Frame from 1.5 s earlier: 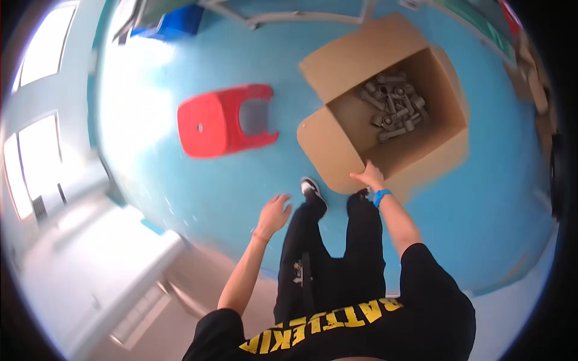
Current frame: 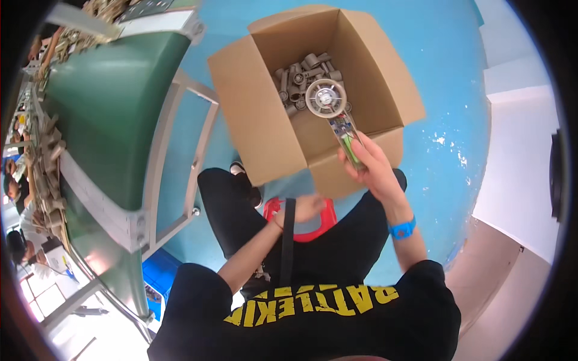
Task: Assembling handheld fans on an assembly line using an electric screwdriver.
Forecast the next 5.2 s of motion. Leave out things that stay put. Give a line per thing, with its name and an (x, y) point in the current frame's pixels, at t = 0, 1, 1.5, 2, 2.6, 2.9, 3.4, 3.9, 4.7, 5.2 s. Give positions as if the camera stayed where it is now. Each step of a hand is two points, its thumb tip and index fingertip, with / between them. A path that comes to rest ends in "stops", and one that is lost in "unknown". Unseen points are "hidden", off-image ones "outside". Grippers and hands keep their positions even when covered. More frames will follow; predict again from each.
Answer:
red plastic stool: (301, 219) (237, 291) (189, 335) stops
beige handheld fan: (336, 117) (193, 262) (111, 279) (138, 308) (127, 288) (141, 281) (145, 298) (138, 326) (130, 283) (144, 296)
beige plastic handle cover: hidden hidden (149, 130) (198, 307) (193, 309) (196, 296) (190, 313) (161, 335) (152, 294) (170, 302)
left hand: (325, 206)/(322, 202) (209, 274)/(163, 228) (115, 303)/(84, 243) (140, 342)/(86, 290) (144, 305)/(117, 268) (151, 298)/(126, 273) (152, 305)/(143, 292) (141, 339)/(129, 310) (134, 309)/(131, 257) (141, 315)/(136, 278)
right hand: (351, 141)/(336, 138) outside (127, 134)/(124, 90) (206, 302)/(156, 297) (186, 292)/(148, 308) (201, 287)/(154, 288) (192, 314)/(153, 289) (170, 337)/(141, 326) (165, 291)/(125, 287) (175, 300)/(147, 295)

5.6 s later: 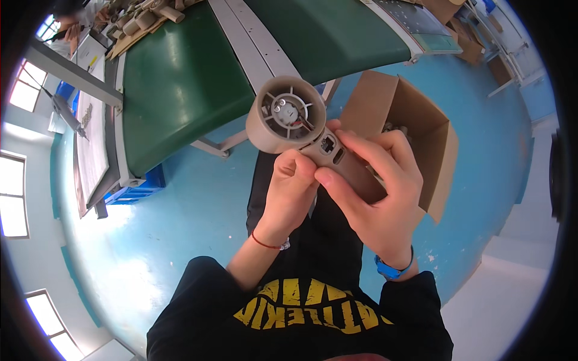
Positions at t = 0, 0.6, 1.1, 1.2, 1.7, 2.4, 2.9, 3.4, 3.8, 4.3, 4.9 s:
beige handheld fan: (318, 140) (299, 140) (297, 127) (301, 128) (321, 123) (317, 131) (313, 129) (301, 136) (300, 138) (300, 146) (320, 168)
beige plastic handle cover: (350, 168) (335, 155) (328, 157) (333, 160) (343, 161) (338, 170) (328, 167) (318, 174) (315, 175) (323, 167) (350, 174)
left hand: (298, 150)/(330, 123) (312, 145)/(328, 120) (311, 141)/(330, 125) (322, 149)/(338, 132) (346, 145)/(275, 66) (335, 140)/(276, 61) (330, 139)/(286, 65) (325, 164)/(278, 68) (319, 153)/(276, 73) (294, 161)/(262, 81) (308, 203)/(292, 138)
right hand: (327, 175)/(345, 137) (334, 175)/(347, 127) (336, 185)/(346, 153) (337, 186)/(350, 157) (341, 181)/(353, 153) (350, 165)/(329, 166) (339, 162)/(316, 171) (334, 162)/(304, 159) (331, 158)/(299, 162) (327, 168)/(315, 158) (365, 183)/(342, 147)

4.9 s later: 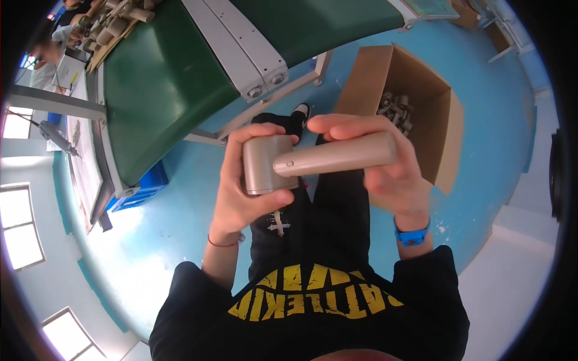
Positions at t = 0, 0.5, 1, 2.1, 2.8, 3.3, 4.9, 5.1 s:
beige handheld fan: (303, 161) (336, 184) (327, 170) (322, 288) (313, 273) (311, 268) (307, 158) (245, 83)
beige plastic handle cover: (339, 165) (351, 164) (363, 163) (343, 280) (331, 277) (326, 276) (303, 188) (257, 112)
left hand: (296, 199)/(271, 128) (342, 216)/(286, 159) (342, 198)/(289, 142) (291, 285)/(324, 276) (281, 275)/(320, 267) (303, 293)/(320, 256) (295, 175)/(307, 161) (246, 85)/(261, 88)
right hand: (353, 180)/(325, 134) (438, 126)/(413, 164) (414, 116)/(398, 139) (364, 230)/(368, 261) (377, 245)/(377, 274) (357, 305)/(361, 301) (313, 209)/(305, 191) (308, 95)/(301, 101)

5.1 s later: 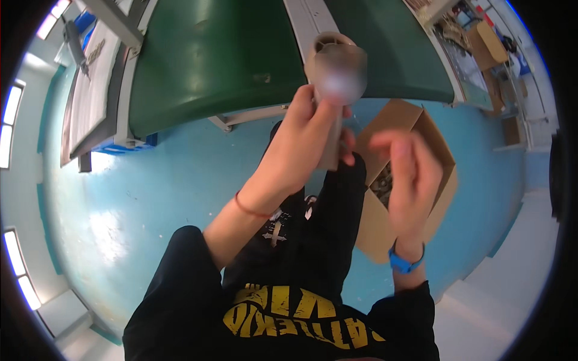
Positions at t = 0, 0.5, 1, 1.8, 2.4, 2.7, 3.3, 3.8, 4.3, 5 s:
beige handheld fan: (332, 95) (332, 82) (332, 83) (328, 82) (367, 146) (381, 173) (399, 144) (512, 312) outside outside
beige plastic handle cover: (330, 126) (338, 103) (339, 96) (337, 122) (350, 189) (345, 224) (371, 175) (414, 88) (436, 9) outside
left hand: (337, 98)/(341, 106) (347, 101)/(351, 102) (349, 97)/(354, 101) (331, 83)/(348, 96) (355, 134)/(385, 176) (376, 174)/(403, 194) (386, 188)/(387, 149) (338, 178)/(336, 153) (295, 154)/(271, 132) (283, 145)/(266, 139)
right hand: (395, 141)/(379, 140) (312, 21)/(301, 24) outside outside/(298, 12) outside/(337, 62) (483, 37)/(364, 77) (499, 159)/(402, 58) unknown

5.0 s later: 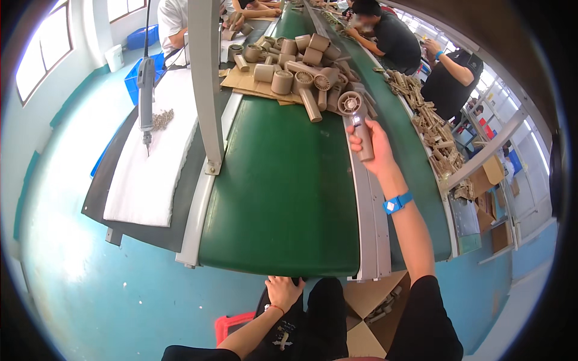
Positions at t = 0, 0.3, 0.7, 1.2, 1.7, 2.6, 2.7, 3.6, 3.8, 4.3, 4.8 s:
beige handheld fan: (358, 122) (351, 79) (332, 72) hidden hidden hidden hidden hidden hidden hidden hidden
beige plastic handle cover: (363, 140) (353, 93) hidden hidden hidden hidden hidden hidden hidden hidden hidden
beige handheld fan: hidden hidden hidden hidden hidden hidden hidden (364, 303) (386, 313) (390, 355) outside
left hand: (301, 280)/(287, 272) (300, 277)/(291, 266) (309, 278)/(300, 266) (334, 297)/(329, 276) (340, 319)/(344, 299) (330, 306)/(341, 287) (345, 318)/(353, 298) (357, 309)/(366, 293) (353, 304)/(363, 288) (387, 340)/(385, 336) outside/(389, 356)
right hand: (367, 119)/(356, 123) (357, 74)/(346, 78) (342, 68)/(334, 70) (425, 295)/(420, 291) (356, 353)/(357, 351) (331, 340)/(334, 341) (329, 340)/(331, 341) (359, 310)/(360, 309) (382, 323)/(389, 319) (397, 360)/(412, 352) outside/(420, 352)

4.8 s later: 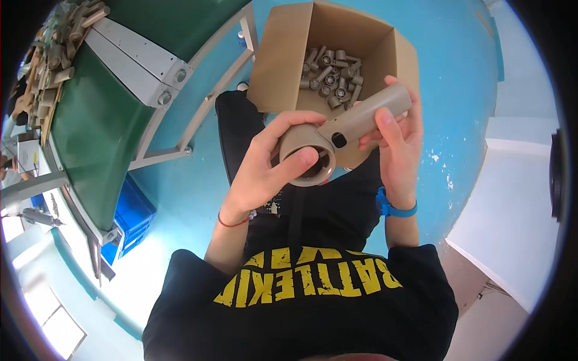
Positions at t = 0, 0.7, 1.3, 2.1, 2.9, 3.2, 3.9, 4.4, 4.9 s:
red plastic stool: (310, 170) (310, 170) (310, 170) hidden (266, 192) (257, 190) (118, 285) stops
beige handheld fan: (341, 134) (337, 172) (279, 181) (195, 248) (273, 184) (272, 182) (136, 232) (93, 280) (89, 274)
gray electric screwdriver: (41, 218) (41, 218) (41, 218) (41, 218) (41, 218) (45, 204) (35, 227) (43, 277) (43, 276)
left hand: (319, 153)/(319, 120) (316, 163)/(328, 163) (292, 229)/(299, 168) (213, 245)/(202, 243) (281, 183)/(278, 185) (280, 188)/(278, 191) (141, 235)/(138, 225) (84, 273)/(85, 270) (78, 268)/(83, 264)
right hand: (384, 108)/(383, 81) (365, 155)/(372, 131) (268, 200)/(269, 158) (210, 193)/(199, 189) (49, 236)/(45, 218) (31, 209)/(43, 201) (21, 222)/(34, 230) unknown

